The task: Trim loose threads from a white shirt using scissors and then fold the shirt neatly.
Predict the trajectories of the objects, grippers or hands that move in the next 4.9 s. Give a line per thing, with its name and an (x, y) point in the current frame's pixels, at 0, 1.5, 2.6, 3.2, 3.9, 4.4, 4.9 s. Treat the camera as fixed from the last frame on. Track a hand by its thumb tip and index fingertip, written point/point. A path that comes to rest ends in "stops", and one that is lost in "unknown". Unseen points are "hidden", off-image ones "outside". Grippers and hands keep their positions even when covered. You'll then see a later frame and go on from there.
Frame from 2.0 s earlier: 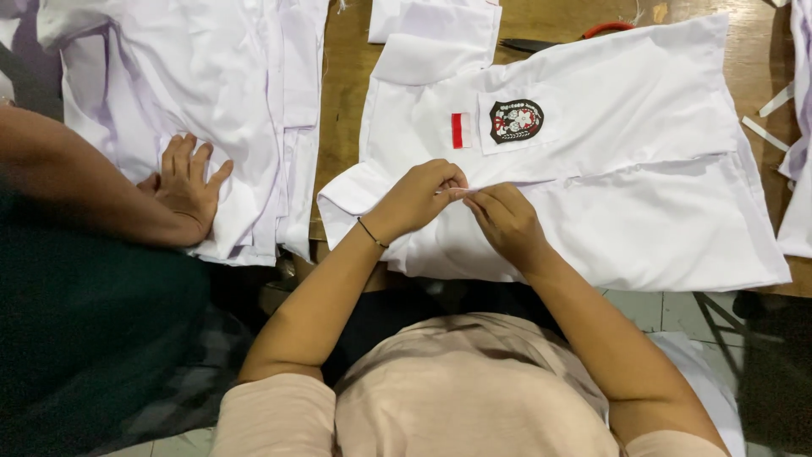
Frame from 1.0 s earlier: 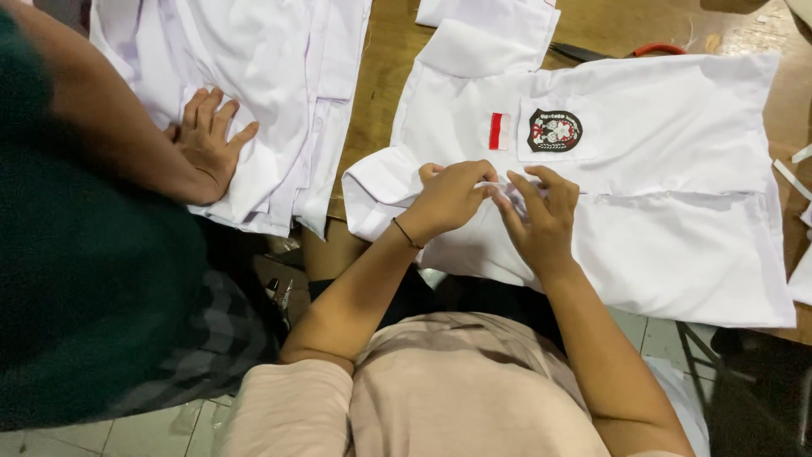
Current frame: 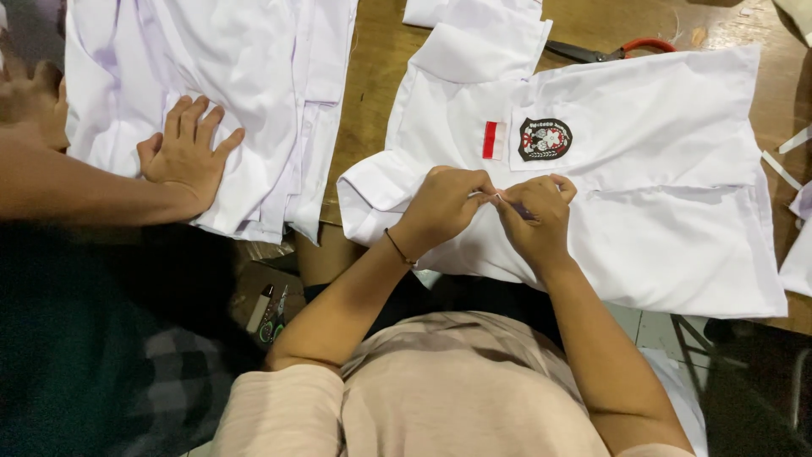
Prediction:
white shirt with crest and flag patch: (577, 180) (580, 181) (591, 182) (591, 189) (586, 189) (585, 187) (580, 188)
left hand: (490, 197)/(490, 196) (488, 201)/(494, 196) (470, 211)/(478, 202) (441, 201)/(448, 197) (452, 195)/(459, 199) (480, 221)/(464, 198) (553, 198)/(548, 192)
right hand: (492, 195)/(501, 204) (495, 195)/(493, 199) (555, 211)/(559, 204) (554, 199)/(555, 202) (595, 194)/(594, 204) (631, 193)/(610, 186) (610, 205)/(613, 192)

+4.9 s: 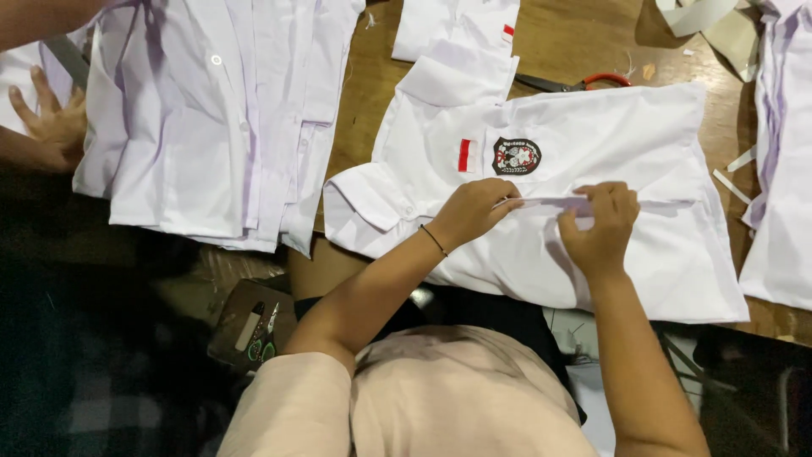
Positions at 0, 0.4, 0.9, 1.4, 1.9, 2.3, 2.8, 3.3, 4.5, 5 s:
left hand: (522, 202)/(517, 198) (520, 201)/(513, 201) (525, 213)/(513, 208) (522, 206)/(515, 202) (525, 212)/(521, 204) (524, 215)/(523, 204) (520, 211)/(519, 209) (513, 207)/(514, 206) (497, 202)/(514, 194) (503, 194)/(517, 199)
right hand: (574, 210)/(575, 197) (509, 220)/(525, 227) (513, 216)/(525, 224) (507, 224)/(522, 211) (516, 215)/(525, 209) (519, 210)/(529, 211) (526, 212)/(529, 206) (521, 205)/(526, 212) stops

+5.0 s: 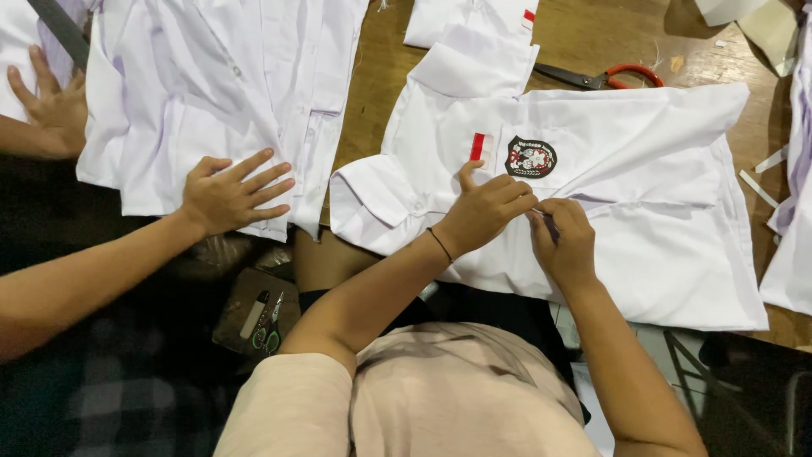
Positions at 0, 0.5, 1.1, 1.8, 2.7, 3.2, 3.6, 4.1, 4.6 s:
white shirt with crest and flag patch: (562, 197) (564, 199) (572, 198) (575, 201) (569, 202) (566, 199) (573, 201) (571, 197) (578, 200)
left hand: (517, 194)/(532, 200) (521, 202)/(526, 203) (522, 218)/(526, 217) (527, 214)/(534, 203) (528, 214)/(526, 211) (480, 205)/(493, 201) (570, 231)/(582, 206) (574, 198)/(574, 193) (578, 211)/(589, 192)
right hand: (530, 209)/(537, 211) (533, 208)/(534, 210) (562, 211)/(562, 206) (550, 221)/(552, 205) (542, 213)/(541, 210) (616, 214)/(624, 196) (593, 218)/(598, 204) (594, 217)/(612, 209) (590, 210)/(599, 207)

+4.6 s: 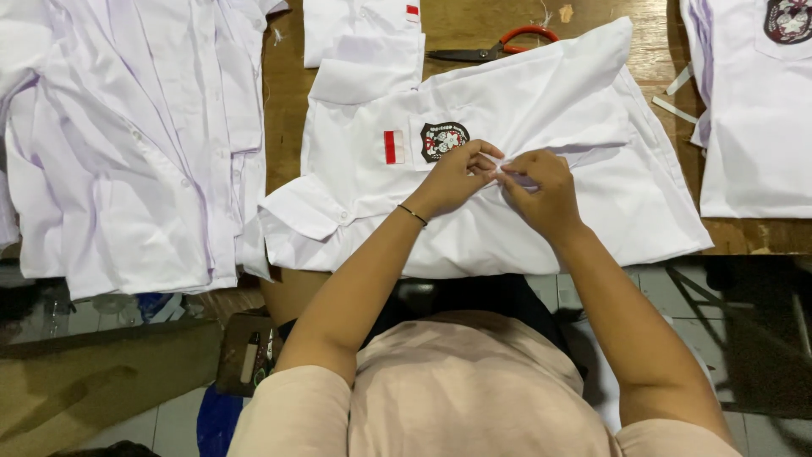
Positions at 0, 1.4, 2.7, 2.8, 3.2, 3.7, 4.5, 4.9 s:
white shirt with crest and flag patch: (488, 168) (486, 153) (485, 149) (482, 153) (484, 164) (477, 166) stops
red-handled scissors: (495, 52) (496, 44) (605, 62) (599, 119) (554, 200) (539, 201) stops
left hand: (495, 177)/(501, 157) (512, 100)/(512, 91) (508, 156)/(517, 143) (494, 174)/(510, 156) (487, 164)/(486, 141) (479, 166)/(472, 138) (475, 167)/(467, 125) (474, 167)/(467, 124)
right hand: (497, 174)/(505, 169) (529, 34)/(521, 31) (590, 94)/(625, 67) (588, 149)/(615, 126) (553, 230)/(575, 198) (534, 232)/(559, 203) (523, 224)/(550, 201) (526, 226)/(551, 205)

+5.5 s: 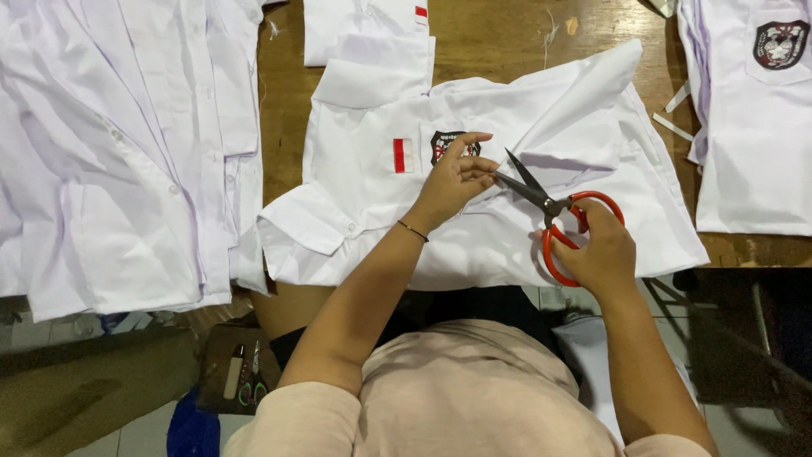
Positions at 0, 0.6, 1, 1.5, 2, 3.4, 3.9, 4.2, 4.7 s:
red-handled scissors: (552, 207) (545, 203) (545, 204) (549, 205) (597, 127) (514, 41) (517, 34) stops
left hand: (493, 181)/(488, 136) (497, 181)/(489, 133) (497, 183)/(489, 132) (496, 180)/(488, 132) (493, 175)/(491, 136) (512, 185)/(516, 161) (517, 198)/(530, 173) (518, 215)/(531, 202) (515, 98)/(508, 85)
right hand: (550, 238)/(574, 204) (538, 233)/(566, 203) (539, 234)/(566, 206) (536, 233)/(568, 206) (588, 159)/(618, 129) (534, 58)/(526, 36) (621, 138)/(635, 150) (645, 151)/(658, 158) (634, 58)/(639, 70)

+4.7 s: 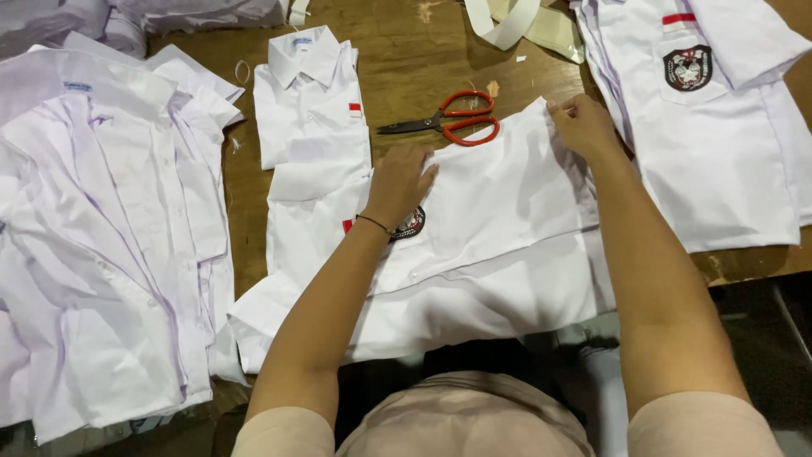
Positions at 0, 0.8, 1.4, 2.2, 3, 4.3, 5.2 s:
left hand: (438, 167)/(430, 156) (444, 138)/(448, 124) (437, 133)/(441, 110) (414, 147)/(411, 137) (442, 245)/(445, 234) (461, 251)/(459, 244) (461, 253)/(458, 245)
right hand: (547, 108)/(558, 115) (541, 104)/(546, 114) (541, 107)/(544, 111) (531, 102)/(544, 98) (458, 263)/(458, 248) (461, 255)/(463, 248) (459, 253)/(466, 241)

